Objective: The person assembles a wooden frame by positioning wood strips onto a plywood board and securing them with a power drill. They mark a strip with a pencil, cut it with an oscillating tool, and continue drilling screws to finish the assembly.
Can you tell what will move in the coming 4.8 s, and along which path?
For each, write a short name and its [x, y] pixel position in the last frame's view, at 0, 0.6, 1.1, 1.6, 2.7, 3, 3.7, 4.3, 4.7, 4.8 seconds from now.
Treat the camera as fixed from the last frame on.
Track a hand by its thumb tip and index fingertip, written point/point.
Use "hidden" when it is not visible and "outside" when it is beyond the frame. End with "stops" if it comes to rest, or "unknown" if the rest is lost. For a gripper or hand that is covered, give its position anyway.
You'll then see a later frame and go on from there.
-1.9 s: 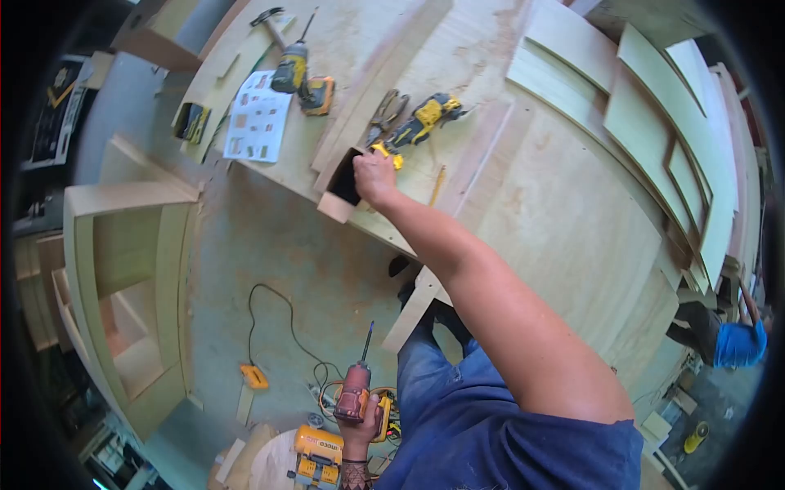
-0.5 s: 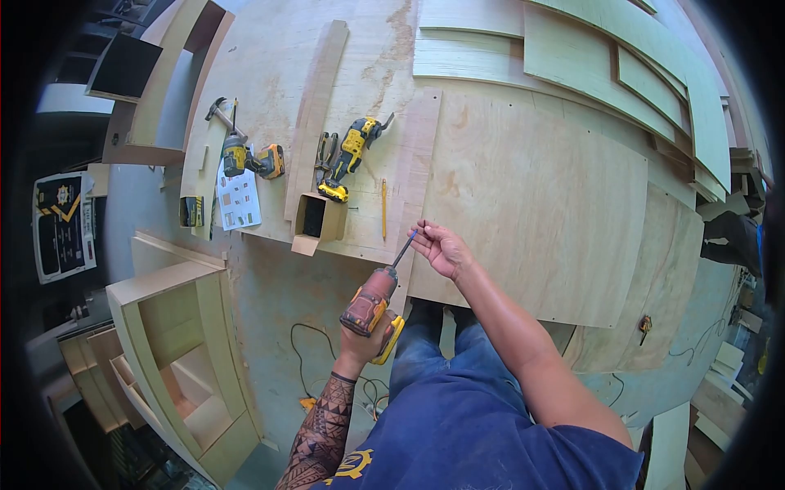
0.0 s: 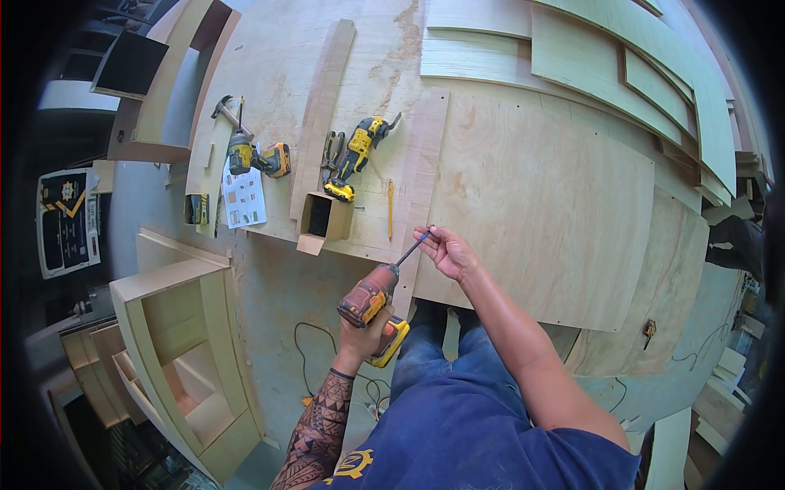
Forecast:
red and yellow cordless drill: [373, 301] [385, 204] [398, 176] [402, 179] [479, 153] stops
long plywood strip: [320, 115] [320, 115] [320, 115] [320, 115] [320, 115] [320, 115] [300, 92] [535, 324] [533, 312] [523, 306]
small dark screw: [429, 230] [413, 187] [424, 185] stops
left hand: [389, 310]/[385, 300] [395, 223]/[386, 225] [399, 198]/[390, 206] [404, 201]/[395, 205] [485, 175]/[482, 145] [300, 183]/[285, 182] [262, 213]/[266, 214] [432, 325]/[422, 324] [441, 296]/[427, 294] [438, 295]/[434, 299]
right hand: [434, 226]/[427, 227] [417, 184]/[411, 185] [416, 224]/[428, 221] [417, 225]/[426, 218] [475, 238]/[526, 205] unknown

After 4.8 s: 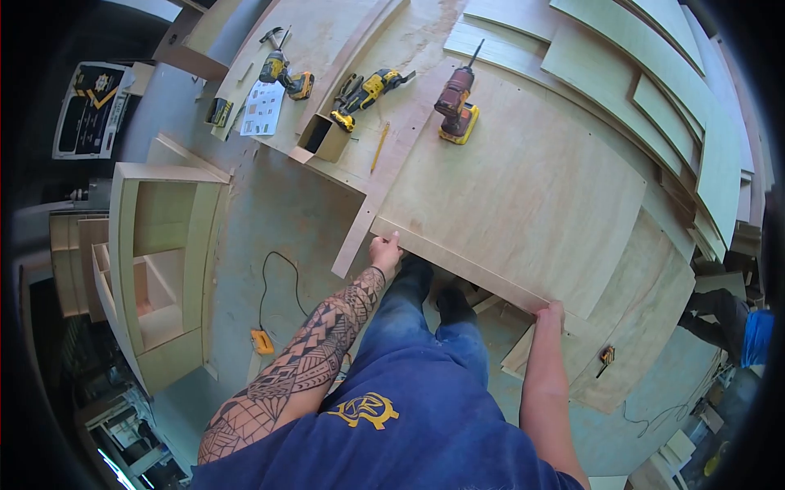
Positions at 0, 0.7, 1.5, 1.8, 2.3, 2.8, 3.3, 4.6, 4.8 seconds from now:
red and yellow cordless drill: [456, 102] [456, 102] [456, 102] [456, 102] [456, 102] [401, 176] [326, 271] [342, 237] [340, 236]
long plywood strip: [478, 273] [461, 264] [466, 269] [453, 222] [477, 191] [477, 191] [477, 191] [462, 225] [466, 235]
small dark screw: hidden hidden hidden hidden [442, 234] [479, 228] [399, 239] [383, 217] [385, 216]
left hand: [398, 233]/[394, 237] [395, 230]/[390, 231] [345, 131]/[345, 131] [364, 143]/[364, 142] [440, 180]/[434, 160] [404, 194]/[407, 178] [337, 280]/[337, 270] [353, 252]/[344, 240] [351, 251]/[344, 245]
right hand: [556, 298]/[552, 318] [559, 307]/[553, 308] [533, 310]/[552, 318] [420, 239]/[427, 232] [444, 227]/[448, 218] [483, 219]/[479, 213] [402, 226]/[396, 224] [394, 239]/[401, 215] [396, 240]/[400, 216]

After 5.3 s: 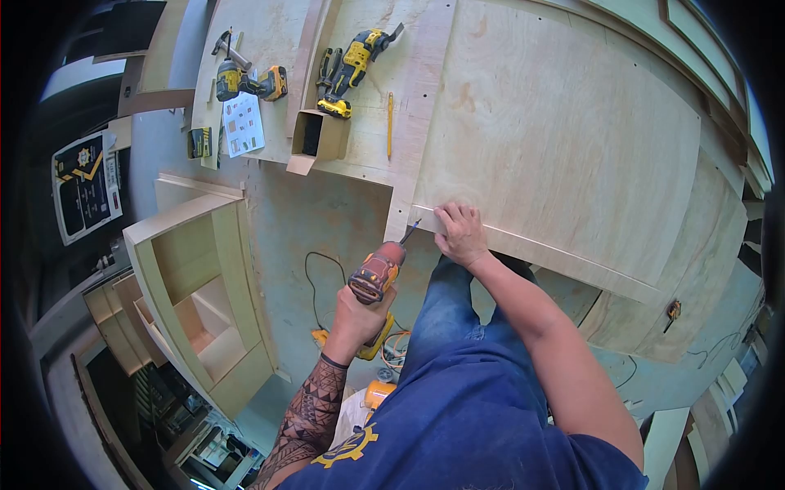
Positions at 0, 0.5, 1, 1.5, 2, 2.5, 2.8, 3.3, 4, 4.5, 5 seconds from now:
red and yellow cordless drill: [377, 276] [377, 275] [376, 274] [379, 270] [381, 268] [384, 265] [375, 277] [357, 354] [366, 373] [348, 373] [439, 319]
long plywood strip: [540, 255] [540, 256] [538, 255] [541, 257] [541, 257] [542, 257] [544, 258] [581, 267] stops
left hand: [396, 289]/[384, 279] [395, 288]/[383, 275] [392, 287]/[381, 277] [394, 283]/[384, 273] [399, 279]/[388, 269] [405, 275]/[394, 267] [396, 286]/[385, 273] [374, 358]/[363, 352] [382, 371]/[380, 368] [366, 367]/[365, 364] [450, 328]/[447, 311]
right hand: [440, 236]/[438, 211] [433, 235]/[435, 210] [429, 234]/[434, 209] [430, 234]/[434, 209] [430, 234]/[432, 208] [430, 234]/[432, 209] [427, 231]/[434, 208] [306, 144]/[307, 140] [308, 141]/[315, 142] [310, 145]/[309, 141] [585, 267]/[580, 256]

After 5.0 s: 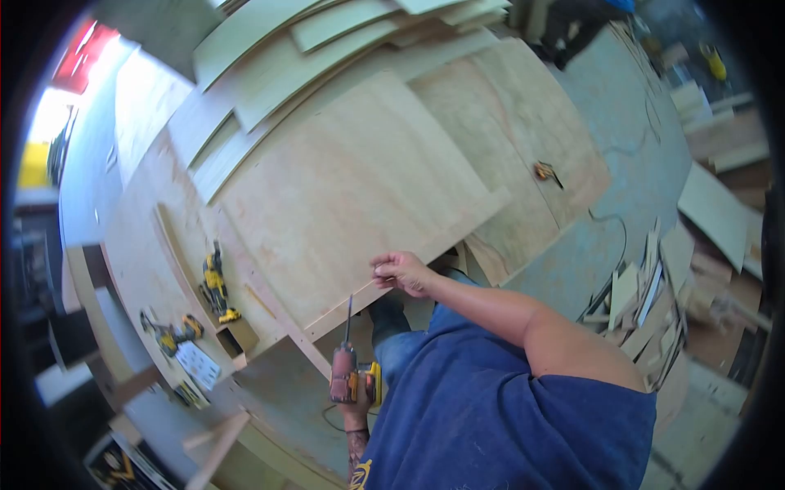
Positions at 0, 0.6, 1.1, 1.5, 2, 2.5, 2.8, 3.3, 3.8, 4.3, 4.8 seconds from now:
red and yellow cordless drill: [348, 375] [437, 270] [442, 267] [439, 267] [438, 260] [434, 263] [437, 255] [469, 225] [487, 220] [495, 213] [493, 216]
long plywood strip: [420, 255] [420, 255] [420, 255] [420, 255] [416, 255] [409, 257] [407, 257] [415, 253] [431, 240] [433, 241] [448, 234]
small dark screw: hidden [481, 221] [475, 228] [475, 230] [485, 215] [480, 223] [483, 218] [498, 208] [509, 207] stops
left hand: [359, 374]/[350, 367] [451, 285]/[445, 273] [457, 284]/[452, 273] [455, 281]/[447, 268] [454, 274]/[446, 262] [448, 277]/[442, 265] [450, 270]/[445, 260] [481, 241]/[470, 233] [498, 233]/[482, 229] stops
right hand: [376, 268]/[372, 265] [497, 217]/[493, 215] [490, 223]/[485, 220] [489, 225]/[482, 222] [496, 199]/[500, 206] [488, 204]/[491, 211] stops

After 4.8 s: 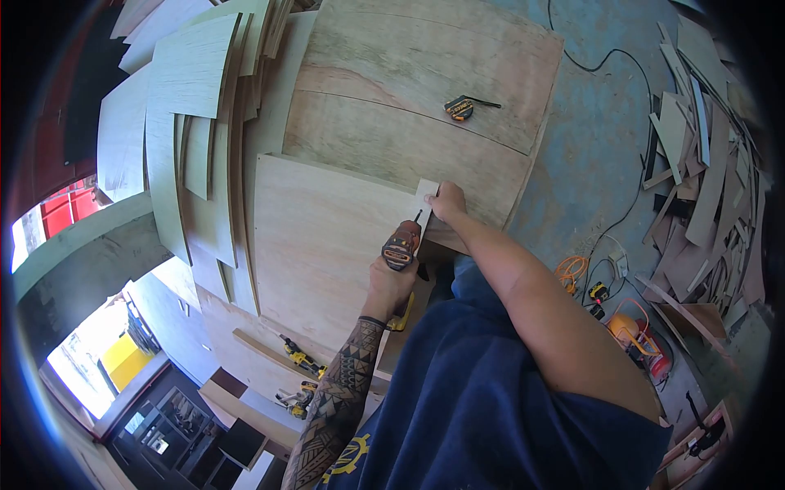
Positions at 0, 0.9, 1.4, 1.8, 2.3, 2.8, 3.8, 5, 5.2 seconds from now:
red and yellow cordless drill: [402, 247] [383, 391] [389, 399] [388, 392] [385, 382] [387, 360] [382, 354] [334, 382] [334, 383]
long plywood strip: [422, 228] [411, 287] stops
long plywood strip: [269, 355] [269, 355] [269, 355] [269, 355] [269, 355] [269, 355] [269, 355] [269, 355] [276, 372]
small dark screw: [422, 209] hidden hidden hidden [400, 233] [400, 233] [400, 233] hidden hidden
left hand: [414, 259]/[404, 262] [393, 394]/[383, 386] [394, 407]/[390, 400] [395, 402]/[387, 393] [389, 384]/[385, 380] [391, 367]/[392, 367] [387, 361]/[389, 360] [332, 392]/[326, 388] [318, 382]/[315, 383]
right hand: [426, 200]/[439, 196] [422, 290]/[424, 287] [376, 338]/[378, 335] [376, 323]/[375, 330] [388, 316]/[387, 324] [395, 310]/[399, 312] [404, 261]/[411, 261] [343, 324]/[329, 286] [344, 324]/[331, 287]

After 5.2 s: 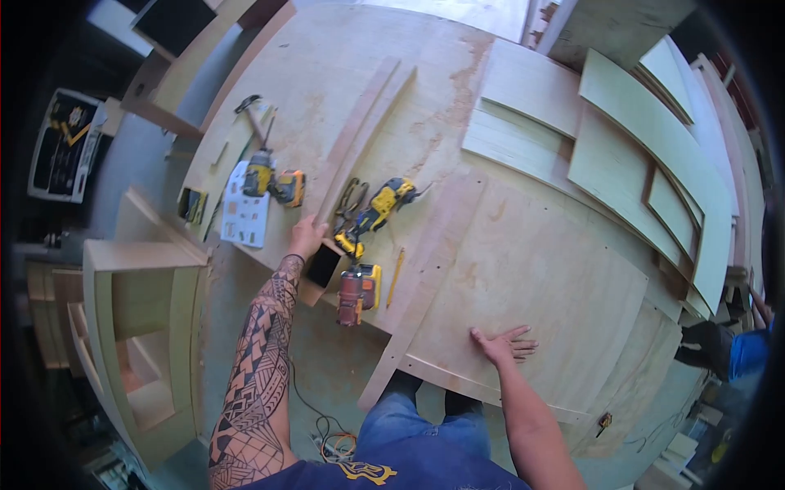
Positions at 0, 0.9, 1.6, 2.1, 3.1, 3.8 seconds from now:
long plywood strip: [345, 141] [585, 251] [583, 241] [574, 242] [565, 222] [575, 217]
left hand: [323, 228]/[315, 215] [498, 224]/[520, 218] [471, 297]/[474, 283] [324, 268]/[321, 253] [326, 219]/[319, 209] [362, 201]/[362, 191]
right hand: [473, 331]/[531, 330] [475, 330]/[530, 328] [472, 332]/[530, 328] [525, 217]/[545, 194] [532, 216]/[542, 199] [533, 218]/[541, 200]

